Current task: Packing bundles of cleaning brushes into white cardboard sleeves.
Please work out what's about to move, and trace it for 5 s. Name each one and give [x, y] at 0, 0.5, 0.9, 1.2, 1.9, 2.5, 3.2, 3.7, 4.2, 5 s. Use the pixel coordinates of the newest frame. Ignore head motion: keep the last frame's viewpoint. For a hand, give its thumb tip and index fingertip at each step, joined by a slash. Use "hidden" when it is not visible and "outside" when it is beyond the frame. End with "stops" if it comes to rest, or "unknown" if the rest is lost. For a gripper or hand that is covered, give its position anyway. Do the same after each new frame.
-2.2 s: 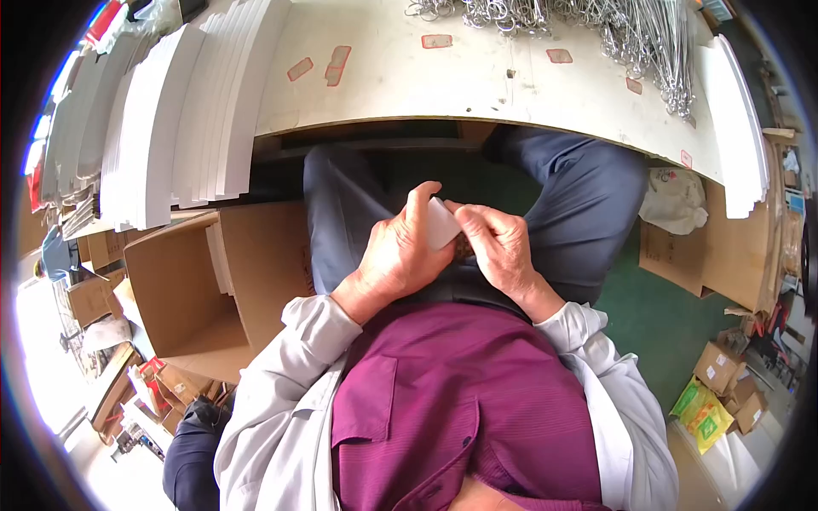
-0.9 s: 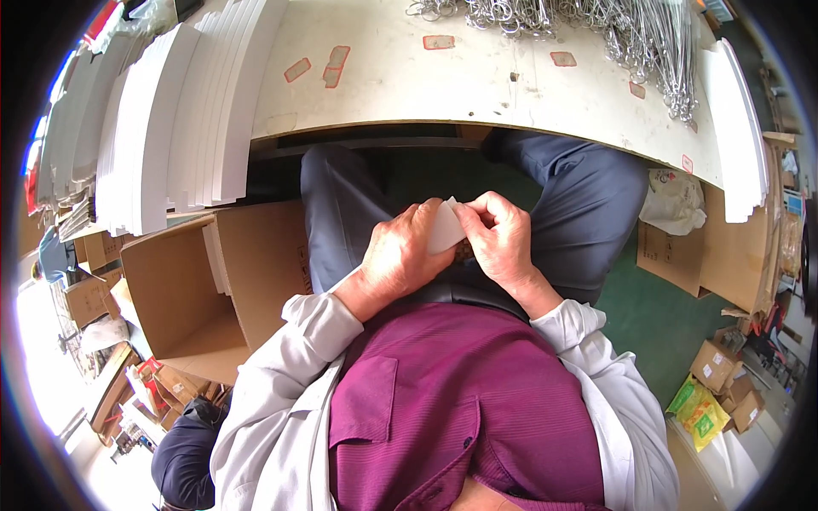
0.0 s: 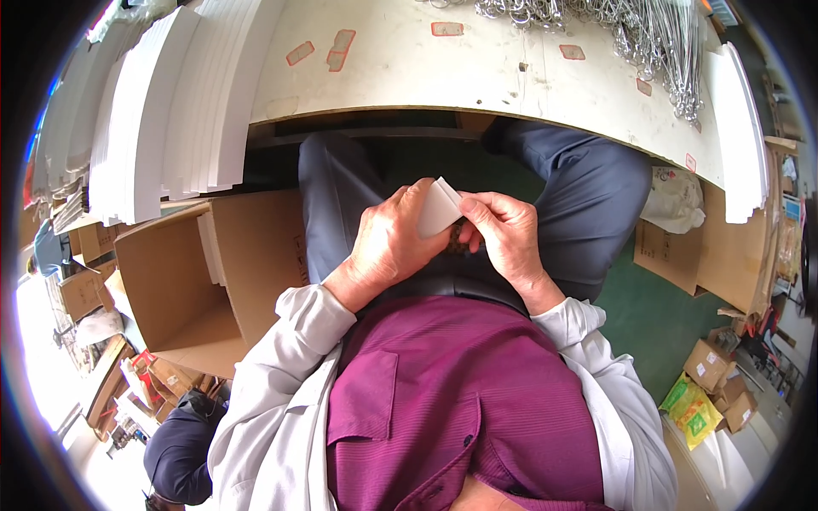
white cardboard sleeve: [437, 210] [438, 217] [433, 220] [433, 222] [431, 221] [433, 223] [415, 208] [304, 88] [319, 39] [319, 39]
left hand: [444, 224]/[430, 182] [436, 236]/[425, 189] [432, 236]/[421, 193] [434, 239]/[422, 193] [438, 237]/[423, 190] [438, 239]/[423, 191] [414, 247]/[396, 200] [342, 26]/[302, 28] [464, 15]/[453, 3] [469, 9]/[463, 1]
right hand: [463, 201]/[453, 201] [457, 209]/[456, 215] [452, 211]/[452, 220] [452, 213]/[452, 221] [445, 214]/[439, 201] [429, 244]/[435, 193] [457, 185]/[452, 155] [503, 142]/[498, 132] [577, 83]/[575, 79] [562, 85]/[564, 83]

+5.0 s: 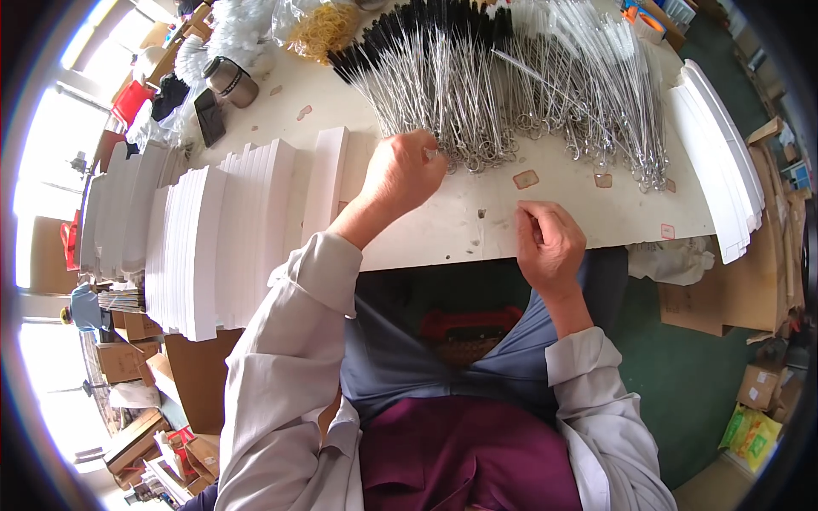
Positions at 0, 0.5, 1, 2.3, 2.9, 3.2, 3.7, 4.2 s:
bunch of black-bristled cleaning brushes: hidden hidden [424, 115] [333, 47] [538, 182] [610, 163] [680, 189] [680, 179]
left hand: [437, 158]/[432, 148] [443, 155]/[437, 161] [445, 159]/[437, 162] [228, 57]/[252, 60] [448, 320]/[449, 320] [507, 292]/[510, 292] [586, 212]/[578, 210] [633, 141]/[616, 151]
right hand: [524, 212]/[524, 210] [527, 213]/[526, 208] [525, 214]/[525, 210] [429, 151]/[438, 105] [542, 153]/[465, 161] [601, 158]/[557, 150] [675, 183]/[654, 179] [665, 181]/[643, 178]

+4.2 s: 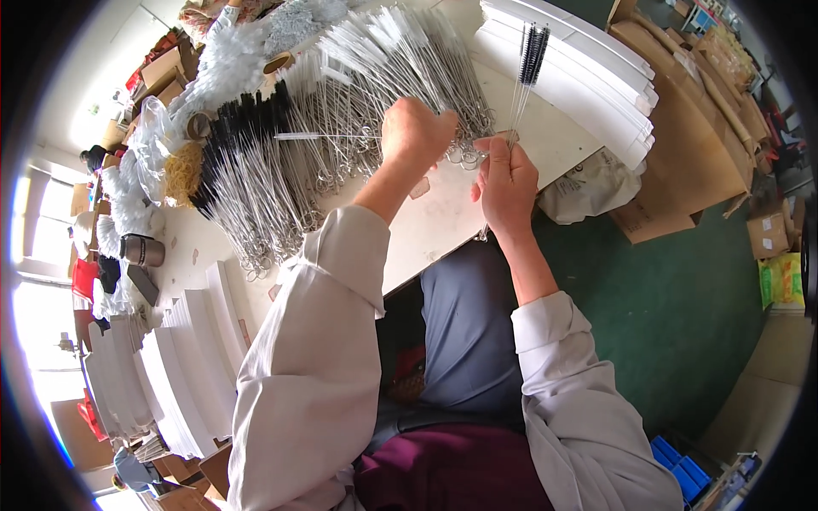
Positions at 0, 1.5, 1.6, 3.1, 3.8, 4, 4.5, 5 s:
bunch of black-bristled cleaning brushes: [515, 121] [456, 92] [458, 92] [360, 320] [344, 338] [334, 337] [325, 339] [327, 345]
bunch of white-bristled cleaning brushes: hidden [308, 120] [303, 124] [336, 359] [331, 373] [321, 375] [310, 369] [330, 349]
left hand: [448, 118]/[437, 140] [294, 154]/[310, 155] [289, 160]/[305, 162] [279, 348]/[293, 348] [247, 342]/[257, 339] [238, 345]/[250, 343] [220, 337]/[225, 333] [229, 346]/[227, 343]
right hand: [496, 137]/[474, 149] [440, 86]/[425, 103] [443, 85]/[428, 102] [379, 345]/[395, 357] [364, 370]/[369, 381] [354, 366]/[355, 374] [345, 368]/[347, 374] [350, 366]/[347, 359]

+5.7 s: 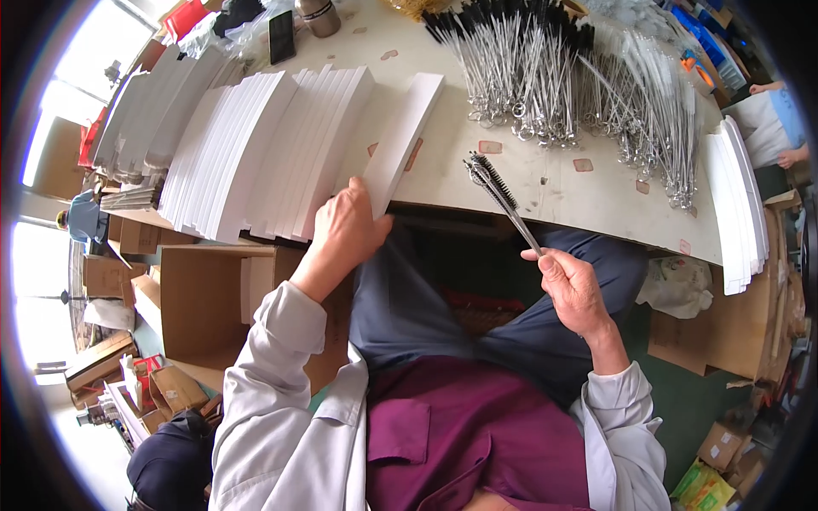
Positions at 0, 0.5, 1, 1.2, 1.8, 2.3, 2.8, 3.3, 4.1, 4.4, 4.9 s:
white cardboard sleeve: [396, 151] [395, 142] [391, 150] [380, 144] [424, 179] [428, 212] [416, 282] [433, 296] [429, 300] [429, 307] [431, 306]
bunch of black-bristled cleaning brushes: [525, 233] [504, 260] [491, 274] [482, 260] hidden hidden hidden hidden hidden hidden hidden
bunch of white-bristled cleaning brushes: [525, 238] [508, 268] [501, 286] [503, 282] hidden hidden hidden [537, 271] [500, 277] [496, 285] hidden
left hand: [389, 217]/[360, 189] [401, 148]/[417, 177] [416, 167]/[430, 159] [416, 166]/[431, 159] [460, 211]/[483, 208] [494, 279]/[493, 282] [484, 307]/[490, 273] [485, 305]/[472, 278] [475, 301]/[461, 276] [474, 307]/[465, 281] [479, 310]/[460, 282]
right hand: [542, 259]/[525, 258] [533, 288]/[517, 292] [521, 305]/[511, 310] [525, 300]/[520, 301] [500, 252]/[510, 248] [503, 283]/[526, 255] [492, 318]/[515, 288] [539, 243]/[560, 259] [517, 268]/[514, 259] [502, 278]/[498, 271] [488, 288]/[492, 267]

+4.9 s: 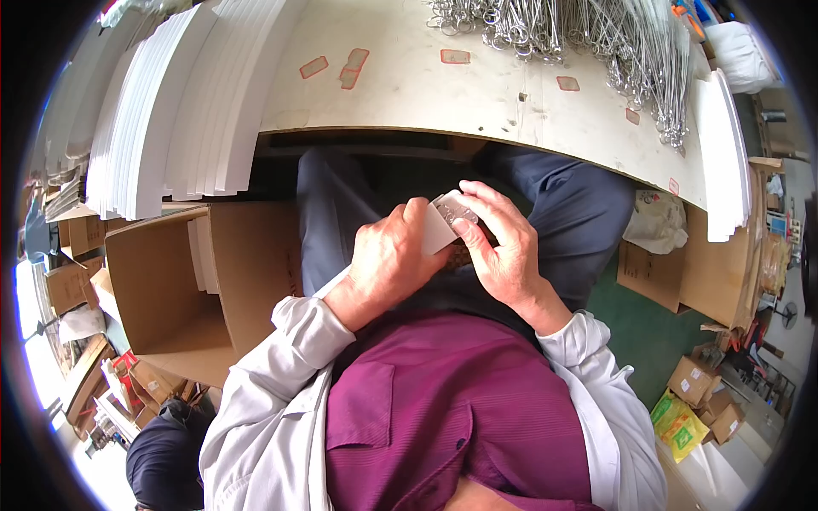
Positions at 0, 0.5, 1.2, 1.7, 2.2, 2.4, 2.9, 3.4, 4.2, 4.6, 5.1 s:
white cardboard sleeve: [390, 253] [419, 236] [431, 236] [430, 236] [433, 236] [433, 236] [426, 231] [418, 227] [200, 87] [178, 76] hidden
left hand: [445, 248]/[421, 217] [450, 248]/[426, 203] [448, 252]/[439, 204] [446, 245]/[426, 208] [448, 249]/[424, 217] [446, 250]/[424, 219] [437, 243]/[417, 208] [428, 237]/[412, 207] [202, 120]/[189, 115] [185, 101]/[169, 72] [353, 85]/[344, 62]
right hand: [456, 223]/[459, 199] [456, 235]/[448, 214] [453, 230]/[451, 217] [441, 229]/[441, 223] [444, 222]/[448, 228] [446, 220]/[448, 229] [430, 238]/[433, 209] [427, 238]/[426, 207] [479, 120]/[477, 115] [470, 122]/[468, 121] [692, 186]/[712, 177]

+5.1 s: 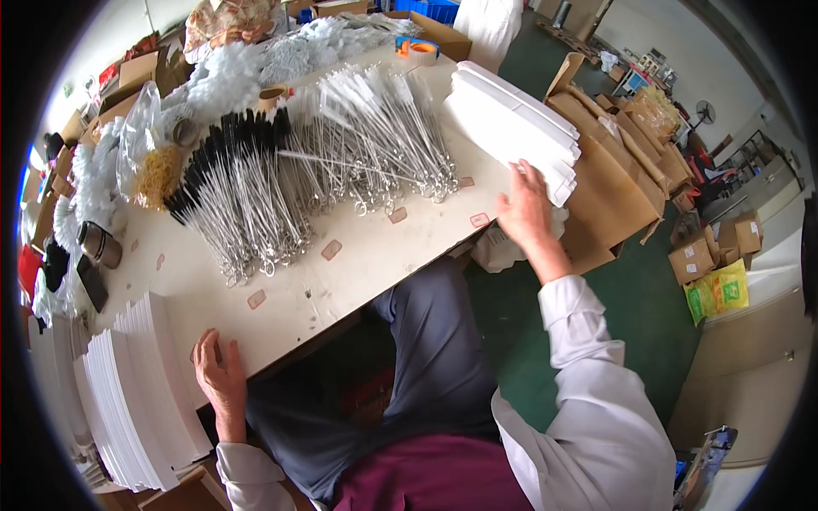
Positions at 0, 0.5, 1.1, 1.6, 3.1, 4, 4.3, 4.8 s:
flat white cardboard sleeve: [509, 138] [509, 138] [500, 146] [514, 136] [284, 392] [289, 403] [287, 408] [289, 397]
left hand: [227, 348]/[213, 336] [237, 345]/[224, 338] [239, 344]/[226, 336] [237, 342]/[226, 334] [324, 376]/[298, 339] [330, 390]/[311, 350] [330, 392]/[314, 357] [328, 391]/[309, 360]
right hand: [502, 195]/[511, 168] [541, 197]/[550, 174] [547, 198]/[554, 176] [530, 195]/[536, 188] [352, 347]/[343, 312] [345, 347]/[352, 357] [357, 358]/[358, 342] [366, 368]/[330, 337]

